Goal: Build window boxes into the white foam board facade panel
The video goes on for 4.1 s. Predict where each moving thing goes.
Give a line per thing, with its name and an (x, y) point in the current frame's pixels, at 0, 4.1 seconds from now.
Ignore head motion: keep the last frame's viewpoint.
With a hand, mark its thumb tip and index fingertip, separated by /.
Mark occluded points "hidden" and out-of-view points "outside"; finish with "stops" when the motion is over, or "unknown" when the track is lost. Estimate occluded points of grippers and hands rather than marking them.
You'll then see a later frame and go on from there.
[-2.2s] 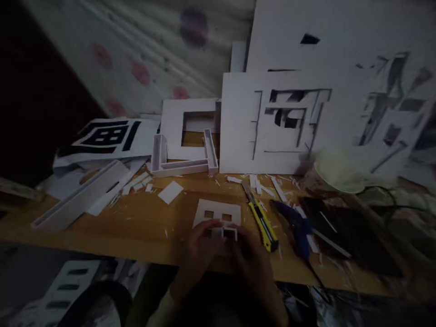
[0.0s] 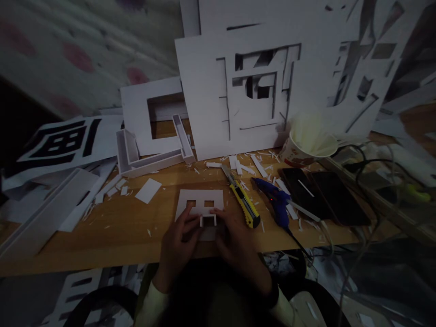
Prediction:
left hand: (200, 226)/(192, 204) (176, 222)/(172, 203)
right hand: (221, 235)/(211, 212) (224, 157)/(230, 155)

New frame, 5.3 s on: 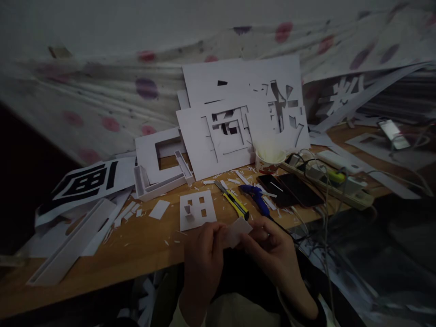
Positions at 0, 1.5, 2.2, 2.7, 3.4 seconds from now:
small rectangular white foam piece: (237, 233) (183, 211) (185, 210) (184, 212) (187, 214)
left hand: (221, 226)/(226, 232) (186, 214)/(188, 208) (184, 212)/(186, 205) (184, 214)/(186, 207) (186, 214)/(186, 208)
right hand: (237, 234)/(242, 233) (220, 218)/(217, 216) (211, 218)/(204, 213) stops

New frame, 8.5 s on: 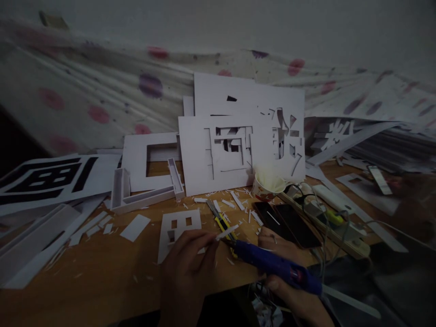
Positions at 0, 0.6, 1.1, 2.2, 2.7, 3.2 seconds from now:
small rectangular white foam piece: (227, 233) (225, 233) (225, 232) (222, 233) (219, 234) (217, 234)
blue hot glue gun: (275, 265) (276, 264) (278, 261) (279, 260) (282, 257) (282, 255)
left hand: (214, 240)/(218, 238) (211, 240)/(215, 236) (211, 240)/(216, 238) (208, 242)/(213, 239) (206, 243)/(210, 241) (202, 245)/(206, 241)
right hand: (268, 287)/(259, 276) (272, 288)/(258, 278) (273, 279)/(261, 273) (270, 273)/(257, 261) (272, 270)/(259, 254) (271, 267)/(260, 263)

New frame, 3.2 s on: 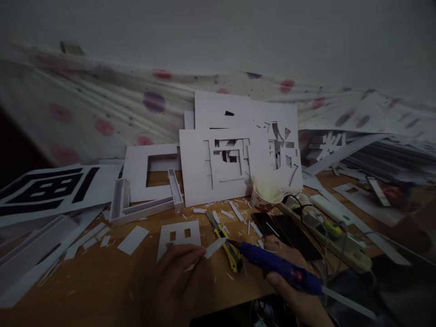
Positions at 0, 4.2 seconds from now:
right hand: (268, 279)/(259, 276) (292, 273)/(265, 257)

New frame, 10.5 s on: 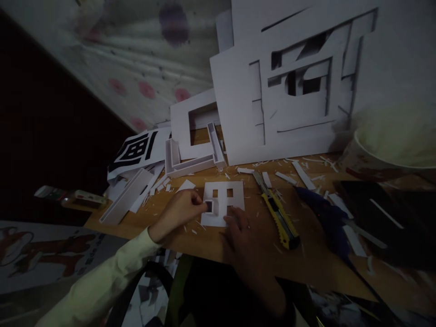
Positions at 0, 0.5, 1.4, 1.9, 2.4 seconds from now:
left hand: (204, 205)/(199, 210) (207, 204)/(200, 212) (185, 202)/(191, 203) (204, 220)/(198, 199) (194, 209)/(200, 208)
right hand: (228, 233)/(222, 222) (228, 232)/(222, 221) (226, 230)/(225, 215) (217, 217)/(220, 199) (216, 218)/(215, 201)

